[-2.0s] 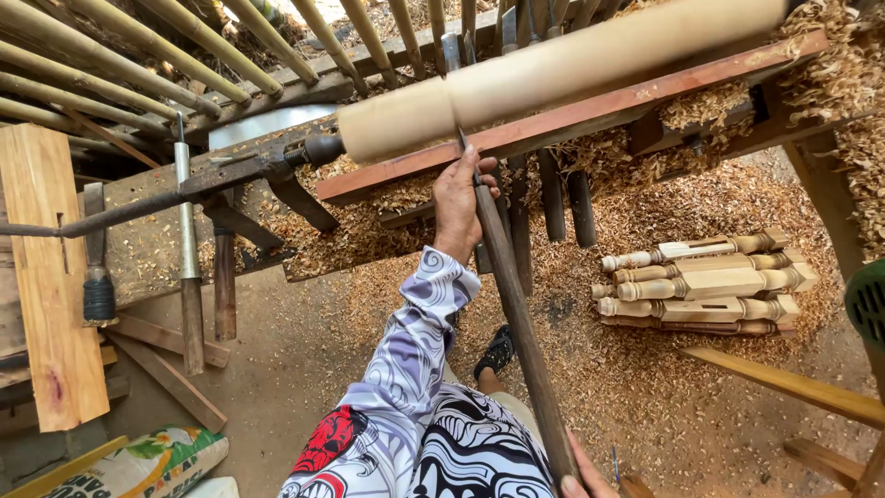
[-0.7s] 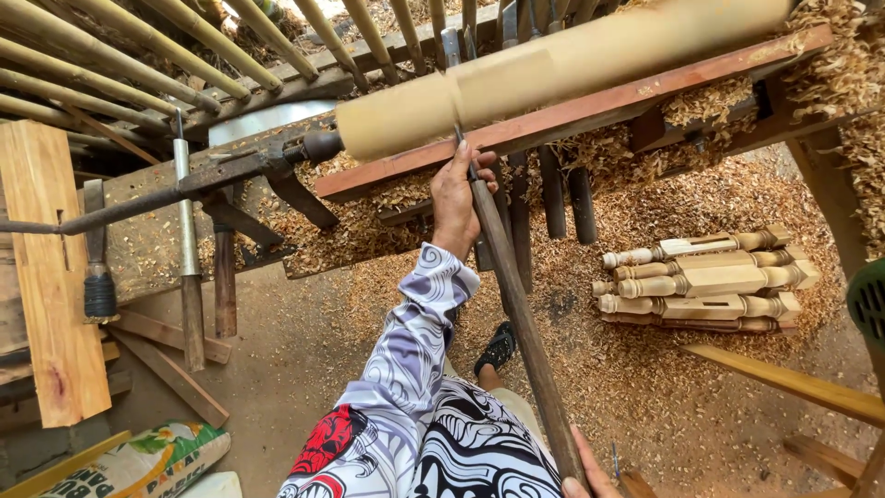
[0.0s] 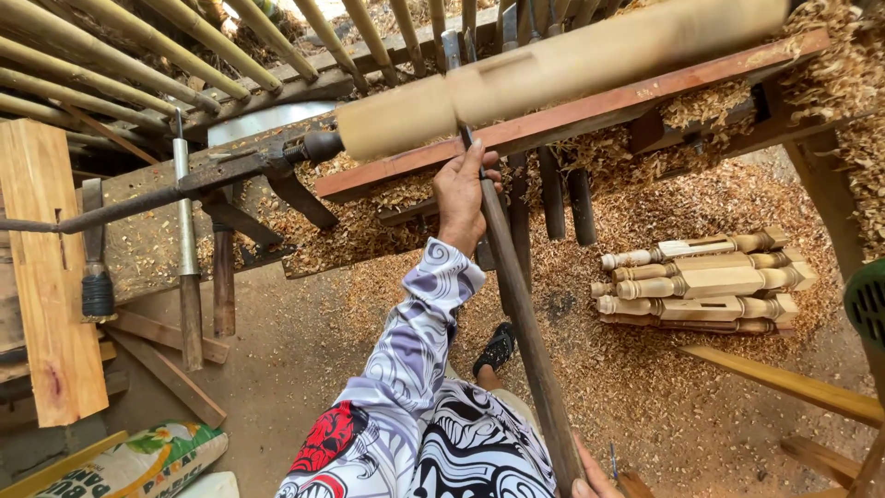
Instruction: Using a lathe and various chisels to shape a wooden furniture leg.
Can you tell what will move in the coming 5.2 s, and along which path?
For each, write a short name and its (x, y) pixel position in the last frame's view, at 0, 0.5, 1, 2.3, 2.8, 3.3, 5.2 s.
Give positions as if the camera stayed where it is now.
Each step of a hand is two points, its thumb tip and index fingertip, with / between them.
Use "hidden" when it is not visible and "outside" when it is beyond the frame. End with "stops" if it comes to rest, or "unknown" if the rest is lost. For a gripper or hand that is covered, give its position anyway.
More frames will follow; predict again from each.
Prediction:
long wooden-handled turning chisel: (520, 313) (520, 313) (525, 313) (493, 393) (462, 357) (484, 353) hidden
right hand: (575, 479)/(574, 437) (571, 480)/(570, 438) (578, 481)/(583, 428) (489, 431)/(491, 405) (485, 458)/(489, 426) (522, 456)/(527, 447) (513, 394)/(504, 391)

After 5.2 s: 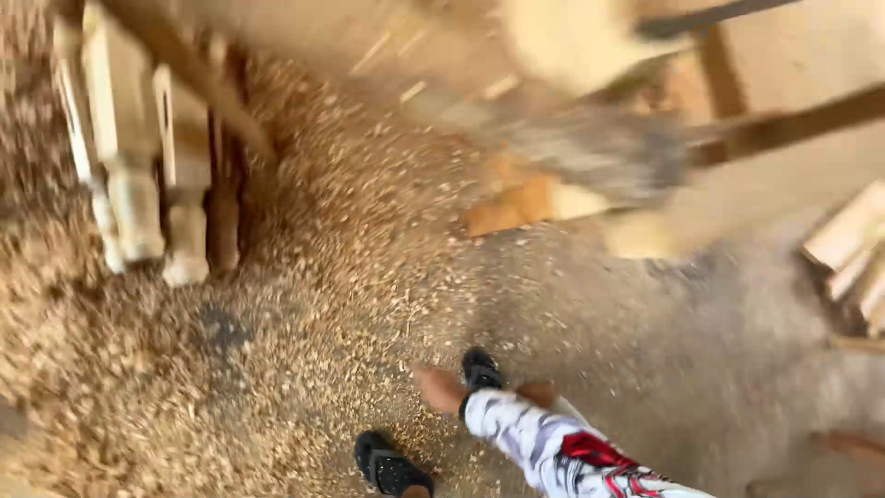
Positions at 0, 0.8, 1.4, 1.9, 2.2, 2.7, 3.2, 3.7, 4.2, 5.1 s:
blue ballpoint pen: hidden (653, 324) (653, 445) (678, 455) (714, 462) (673, 338) (683, 311) (679, 283) (765, 327) (863, 52)
right hand: (418, 376)/(419, 386) (612, 320)/(623, 309) (567, 397)/(565, 390) (611, 412)/(605, 405) (640, 416)/(635, 409) (614, 325)/(608, 317) (624, 310)/(618, 302) (597, 291)/(598, 288) (692, 321)/(691, 316) (796, 49)/(803, 48)

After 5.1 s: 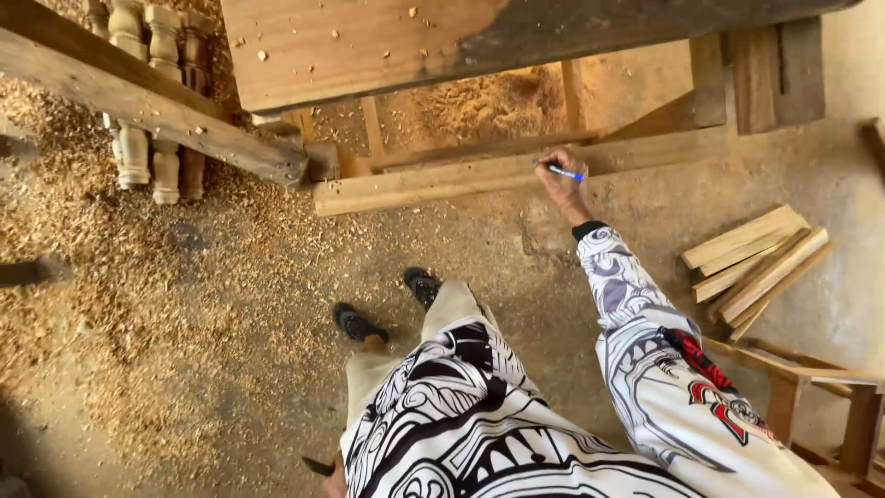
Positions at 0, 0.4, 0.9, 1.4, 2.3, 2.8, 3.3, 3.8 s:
long wooden-handled turning chisel: (324, 469) (344, 469) (337, 459) (338, 454) (351, 460) (374, 478) outside outside
blue ballpoint pen: (563, 172) (566, 178) (569, 180) (567, 176) (395, 192) (440, 164) hidden hidden
left hand: (340, 434)/(343, 450) (328, 432)/(339, 435) (345, 435)/(355, 440) (343, 427)/(354, 429) (356, 436)/(366, 441) (374, 457)/(389, 458) outside outside
right hand: (540, 156)/(544, 157) (543, 165)/(547, 167) (545, 168)/(550, 169) (545, 164)/(546, 168) (406, 214)/(406, 200) (435, 187)/(451, 173) (269, 345)/(255, 307) outside/(232, 482)

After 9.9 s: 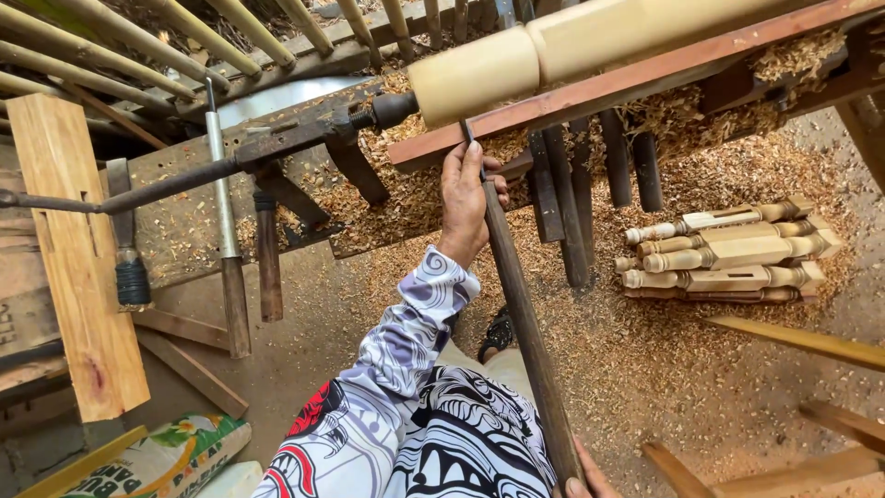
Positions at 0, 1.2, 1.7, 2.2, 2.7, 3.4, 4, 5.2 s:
right hand: (569, 484)/(569, 440) (570, 464)/(580, 425) (569, 463)/(578, 424) (579, 462)/(576, 422) (576, 463)/(573, 426) (572, 468)/(582, 424) (570, 464)/(584, 424) (593, 471)/(600, 424)

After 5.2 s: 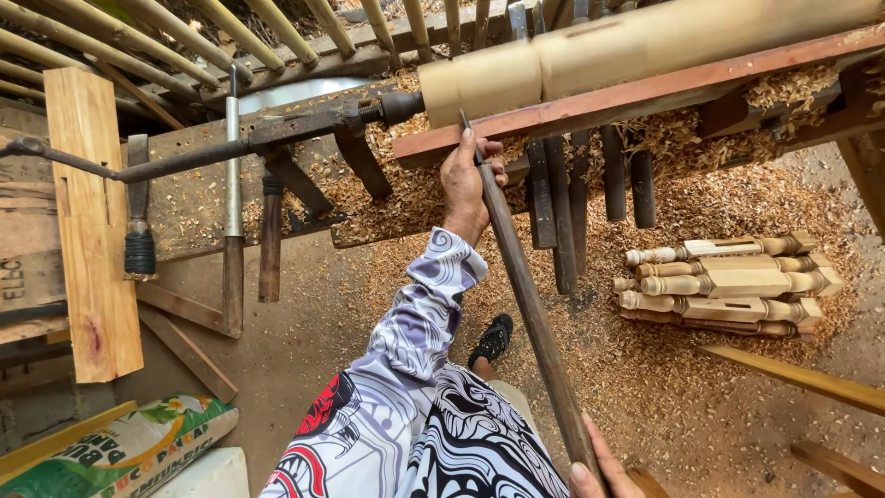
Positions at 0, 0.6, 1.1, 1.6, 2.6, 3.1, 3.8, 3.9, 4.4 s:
left hand: (464, 133)/(482, 145) (481, 139)/(494, 147) (461, 141)/(481, 141) (456, 139)/(478, 146) (459, 135)/(480, 148) (458, 135)/(481, 150) (485, 131)/(499, 149) stops
right hand: (576, 468)/(587, 423) (566, 477)/(574, 430) (559, 469)/(572, 431) (567, 481)/(576, 437) (561, 482)/(572, 441) (552, 477)/(565, 435) (564, 487)/(562, 444) stops

